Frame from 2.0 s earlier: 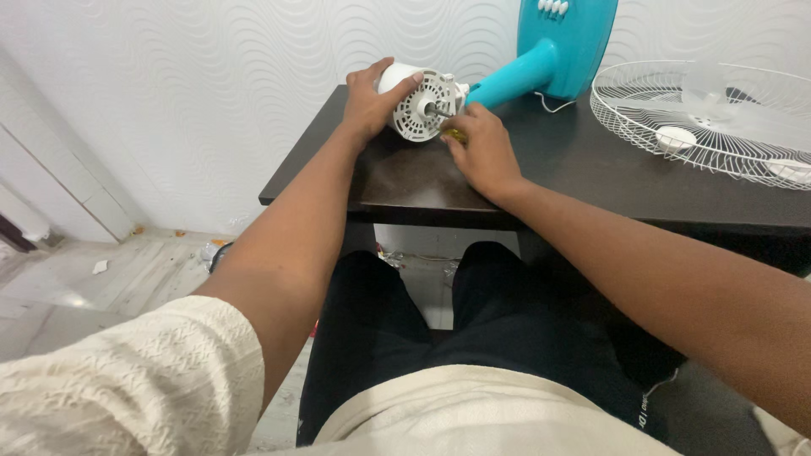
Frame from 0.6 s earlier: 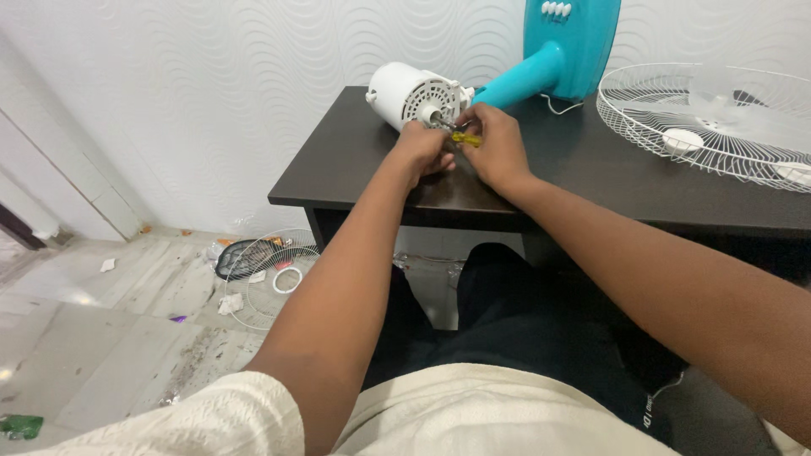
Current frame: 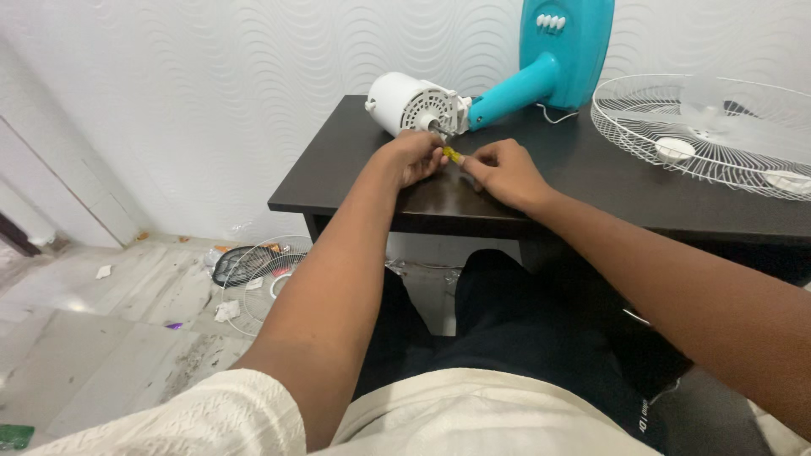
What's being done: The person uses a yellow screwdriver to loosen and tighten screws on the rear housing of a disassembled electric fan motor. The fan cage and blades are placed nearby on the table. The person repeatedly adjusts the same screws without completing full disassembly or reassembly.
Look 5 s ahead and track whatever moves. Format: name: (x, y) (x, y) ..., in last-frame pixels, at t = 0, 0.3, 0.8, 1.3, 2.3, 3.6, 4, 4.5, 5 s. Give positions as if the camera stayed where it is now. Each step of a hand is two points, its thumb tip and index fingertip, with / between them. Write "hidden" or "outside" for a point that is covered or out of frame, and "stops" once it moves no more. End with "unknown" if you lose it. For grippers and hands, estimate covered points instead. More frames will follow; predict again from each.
yellow screwdriver: (451, 155) (464, 157) (458, 159) (461, 160) (464, 158) (459, 158) (466, 159) stops
left hand: (441, 142)/(443, 150) (460, 147)/(450, 155) (457, 147)/(460, 161) stops
right hand: (465, 163)/(472, 174) (468, 168)/(475, 158) (469, 163)/(470, 156) (472, 161)/(472, 163) (463, 166)/(474, 145) (468, 158)/(471, 160) (469, 170)/(472, 150) stops

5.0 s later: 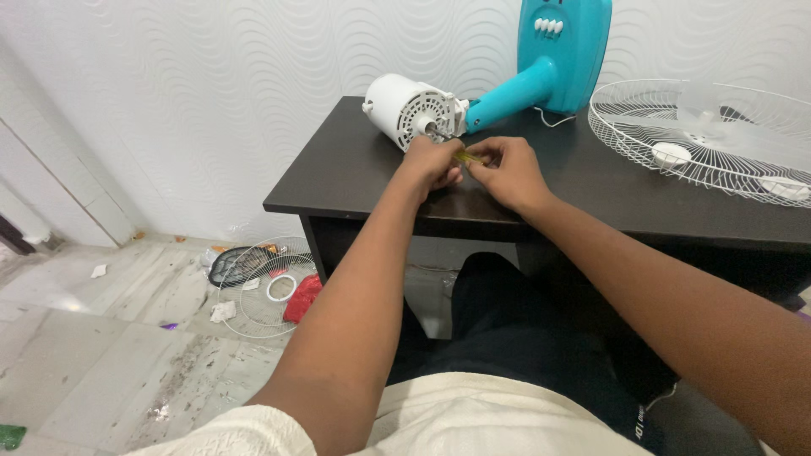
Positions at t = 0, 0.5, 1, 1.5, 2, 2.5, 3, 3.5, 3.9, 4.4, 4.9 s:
left hand: (459, 147)/(455, 158) (453, 147)/(453, 157) (455, 148)/(456, 157) (460, 143)/(453, 158) (453, 146)/(455, 156) (458, 141)/(467, 151) stops
right hand: (469, 163)/(468, 152) (470, 161)/(469, 157) (466, 162)/(469, 147) (471, 163)/(467, 147) (467, 158)/(464, 159) (472, 146)/(472, 146) (475, 141)/(476, 140) (475, 160)/(473, 149) (472, 151)/(473, 151) (468, 160)/(470, 144) (469, 158)/(472, 144)

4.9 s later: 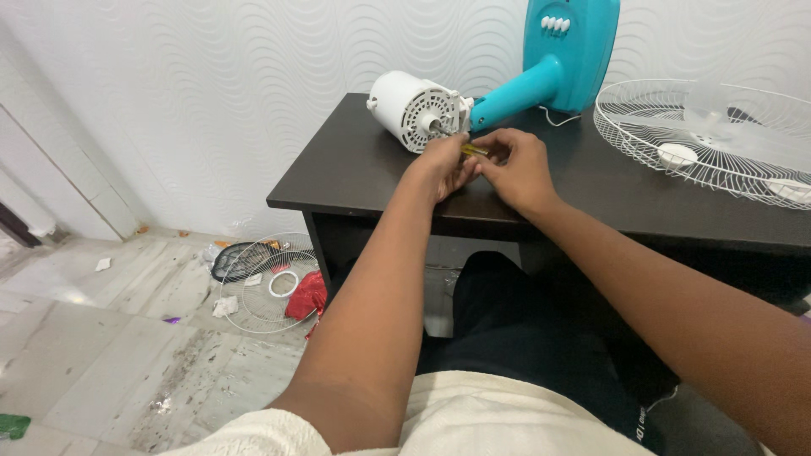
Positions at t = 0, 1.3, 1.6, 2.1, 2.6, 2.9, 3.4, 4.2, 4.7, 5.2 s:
yellow screwdriver: (470, 149) (375, 109) (378, 116) (378, 116) (378, 116) (380, 116) (381, 118) (382, 117) (383, 117) (446, 121)
left hand: (463, 136)/(473, 151) (406, 117)/(381, 115) (406, 120)/(385, 128) (405, 122)/(385, 130) (405, 122)/(386, 130) (405, 122)/(387, 130) (406, 123)/(387, 131) (406, 123)/(389, 130) (408, 123)/(389, 129) (459, 131)/(440, 121)
right hand: (475, 156)/(478, 142) (441, 143)/(444, 138) (431, 140)/(446, 140) (426, 142)/(439, 137) (428, 141)/(437, 135) (422, 142)/(439, 137) (426, 140)/(442, 138) (430, 141)/(439, 132) (433, 143)/(444, 137) (502, 153)/(499, 141)

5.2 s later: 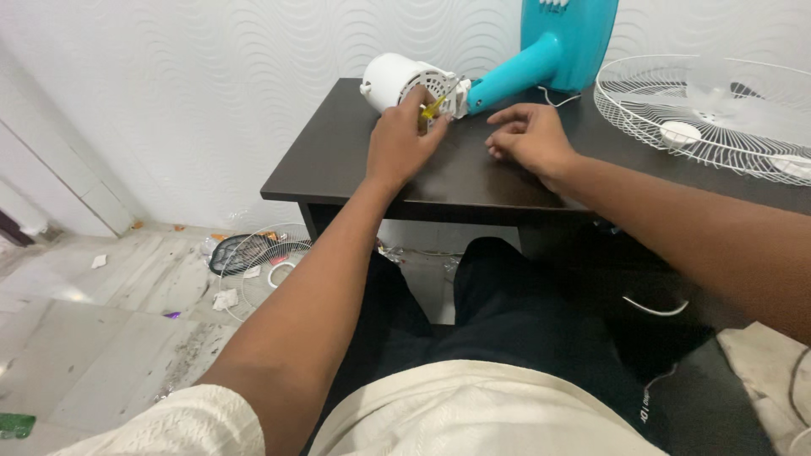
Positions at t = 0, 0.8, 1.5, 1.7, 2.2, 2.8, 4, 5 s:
yellow screwdriver: (435, 106) (576, 144) (576, 145) (576, 140) (572, 134) (532, 110) (527, 123) (476, 111)
left hand: (448, 117)/(429, 107) (570, 160)/(560, 142) (568, 161)/(558, 141) (569, 158)/(558, 140) (567, 151)/(553, 138) (544, 122)/(529, 121) (455, 83)/(445, 58) (413, 80)/(371, 55)
right hand: (494, 138)/(490, 126) (668, 98)/(670, 89) (644, 100)/(646, 92) (648, 90)/(646, 81) (639, 74)/(632, 68) (550, 133)/(544, 126) (525, 110)/(519, 111) (487, 114)/(478, 113)

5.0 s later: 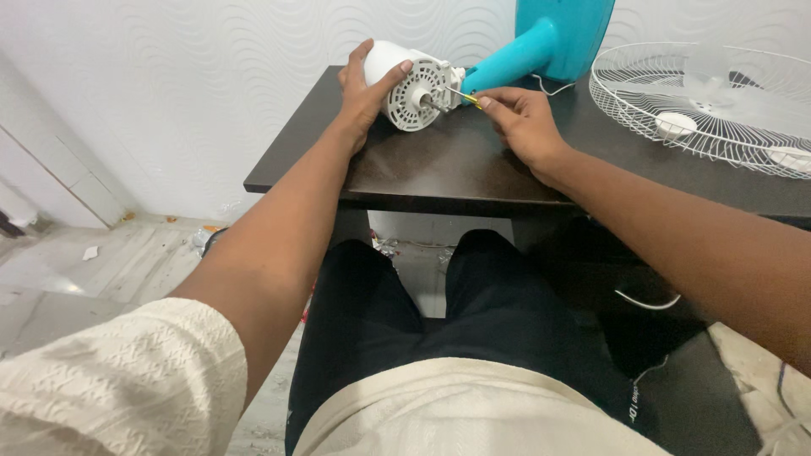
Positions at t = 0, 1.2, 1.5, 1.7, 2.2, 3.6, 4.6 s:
yellow screwdriver: (471, 99) (462, 99) (461, 98) (463, 98) (461, 99) stops
right hand: (482, 102)/(473, 101) (449, 99)/(444, 93) (447, 98)/(443, 92) (448, 97)/(446, 93) (446, 98)/(443, 92) (455, 85)/(455, 89) (450, 95)/(456, 85)

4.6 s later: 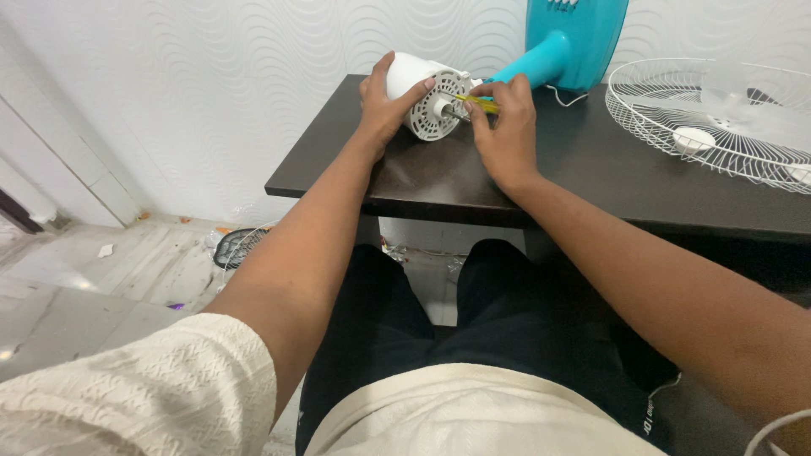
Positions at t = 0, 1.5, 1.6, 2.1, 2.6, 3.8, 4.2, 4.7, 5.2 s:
left hand: (430, 86)/(389, 53) (471, 93)/(469, 112) (471, 93)/(474, 117) (470, 102)/(468, 114) stops
right hand: (470, 103)/(476, 94) (490, 101)/(503, 130) (491, 101)/(497, 122) (477, 115)/(494, 118) (480, 119)/(495, 122) (483, 121)/(493, 111) (482, 111)/(494, 126) (479, 109)/(494, 125) (479, 114)/(497, 112)

